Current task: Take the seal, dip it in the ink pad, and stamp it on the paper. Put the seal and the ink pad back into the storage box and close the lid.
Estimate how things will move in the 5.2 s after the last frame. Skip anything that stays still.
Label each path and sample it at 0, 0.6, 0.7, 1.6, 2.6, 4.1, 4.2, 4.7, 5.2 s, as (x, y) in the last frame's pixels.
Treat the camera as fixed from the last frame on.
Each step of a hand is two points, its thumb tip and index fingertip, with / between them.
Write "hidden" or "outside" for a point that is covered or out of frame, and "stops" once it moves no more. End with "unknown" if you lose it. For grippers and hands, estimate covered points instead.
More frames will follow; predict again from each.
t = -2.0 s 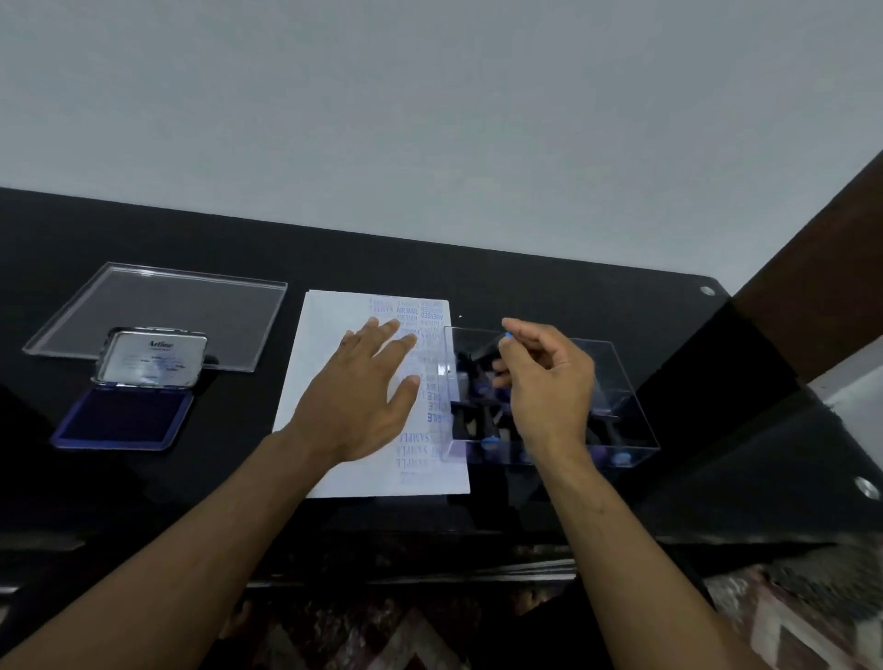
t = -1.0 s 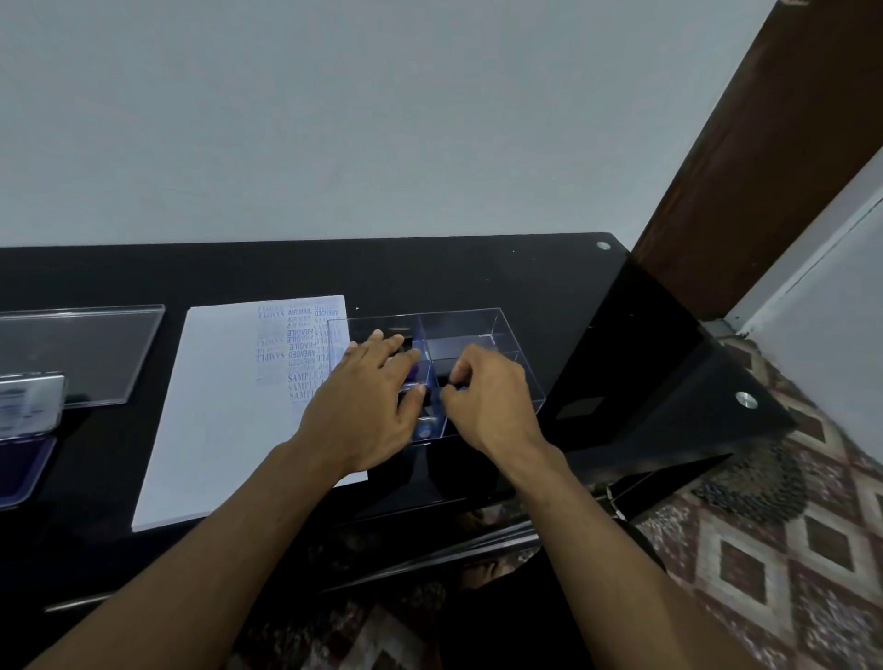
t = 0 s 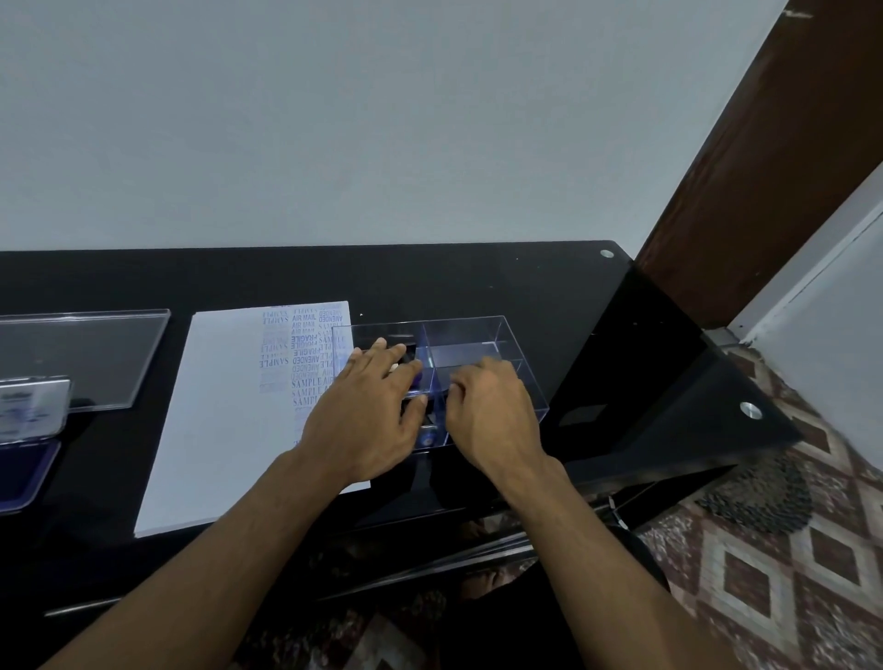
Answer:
Artline ink pad: (25, 442) (25, 442) (25, 442) (25, 442) outside (245, 373) (291, 361) (431, 333) (451, 342)
left hand: (421, 398)/(417, 363) (278, 414)/(277, 367) (226, 429)/(227, 377) outside outside (211, 409)/(185, 367) (262, 392)/(240, 352) (415, 343)/(404, 318) (445, 346)/(432, 324)
right hand: (459, 383)/(461, 403) (316, 403)/(336, 365) (268, 413)/(294, 366) outside/(2, 380) outside (273, 394)/(273, 362) (319, 382)/(323, 345) (461, 352)/(459, 327) (487, 362)/(475, 365)

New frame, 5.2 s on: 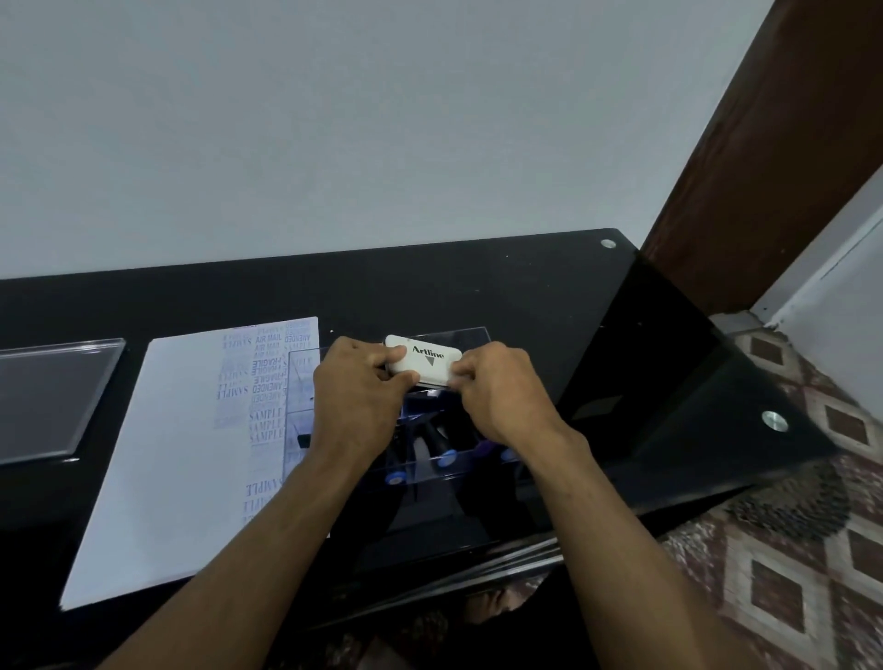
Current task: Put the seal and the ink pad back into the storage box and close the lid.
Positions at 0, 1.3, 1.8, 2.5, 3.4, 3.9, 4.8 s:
Artline ink pad: (424, 361) (439, 378) stops
clear plastic lid: (41, 401) (41, 401) (41, 401) (41, 401) (18, 395) (35, 430) (368, 398)
left hand: (412, 369)/(397, 343) (385, 392)/(381, 352) (109, 479)/(123, 425) outside outside outside (330, 410)/(284, 362)
right hand: (462, 383)/(450, 387) (421, 384)/(434, 343) (156, 447)/(187, 380) outside outside/(51, 362) outside/(77, 391) (407, 382)/(423, 377)

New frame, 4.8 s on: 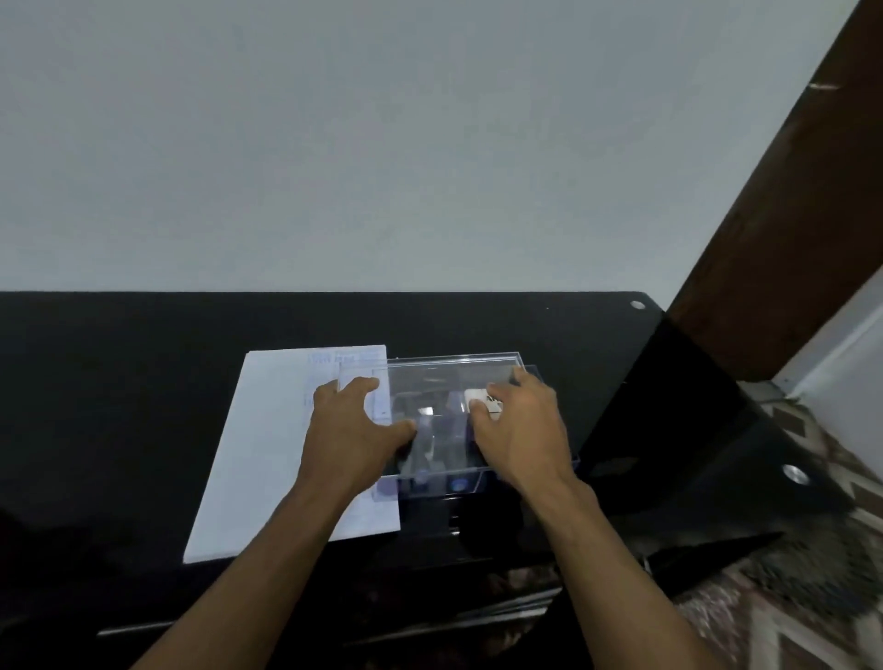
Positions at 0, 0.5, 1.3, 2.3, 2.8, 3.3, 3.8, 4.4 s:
Artline ink pad: (488, 405) (488, 405) (488, 405) (495, 330) (486, 296) stops
clear plastic lid: (436, 414) (459, 416) (460, 416) (469, 329) (461, 293) stops
clear plastic storage box: (448, 435) (448, 435) (448, 435) (467, 346) (460, 307) stops
left hand: (414, 417)/(375, 376) (450, 414)/(418, 389) (447, 420)/(407, 386) (444, 363)/(407, 325) (439, 323)/(410, 290) (437, 314)/(413, 282) (413, 354)/(383, 317) (274, 492)/(256, 459)
right hand: (478, 400)/(486, 400) (505, 406)/(511, 400) (506, 413)/(532, 389) (506, 368)/(523, 333) (492, 322)/(509, 295) (492, 319)/(509, 290) (473, 354)/(499, 315) (323, 482)/(360, 432)

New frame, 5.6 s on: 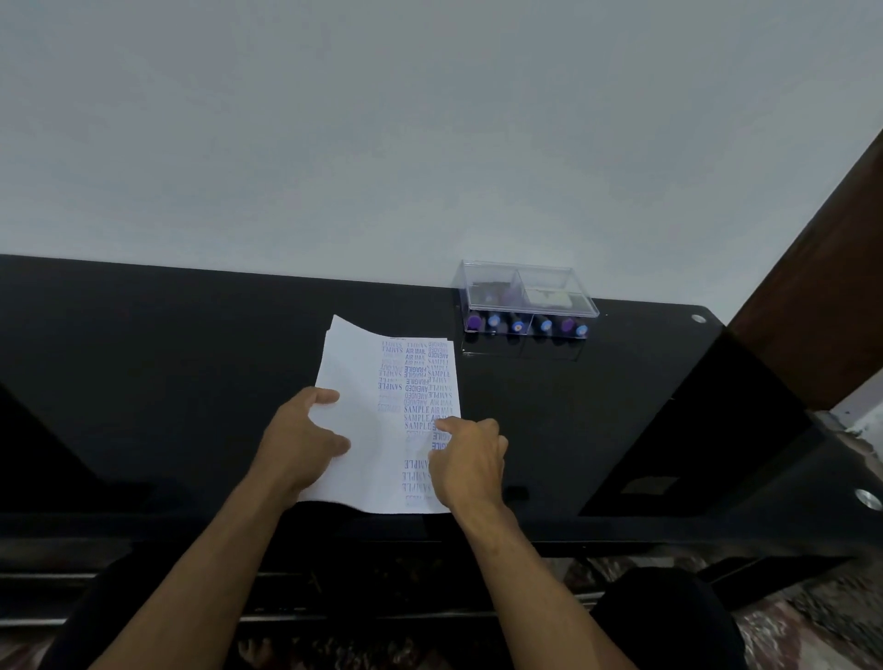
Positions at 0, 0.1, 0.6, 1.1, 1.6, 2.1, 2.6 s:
stack of stamped white paper: (382, 417) (381, 418) (379, 409) (377, 411) (391, 357) (396, 338) (398, 335)
left hand: (347, 441)/(339, 395) (347, 443)/(340, 395) (335, 433)/(331, 396) (324, 442)/(322, 401) (338, 373)/(337, 336) (351, 343)/(349, 313) (367, 381)/(366, 336)
right hand: (445, 446)/(440, 412) (442, 447)/(440, 414) (416, 430)/(430, 410) (429, 435)/(440, 410) (433, 368)/(440, 348) (432, 350)/(444, 329) (416, 382)/(429, 345)

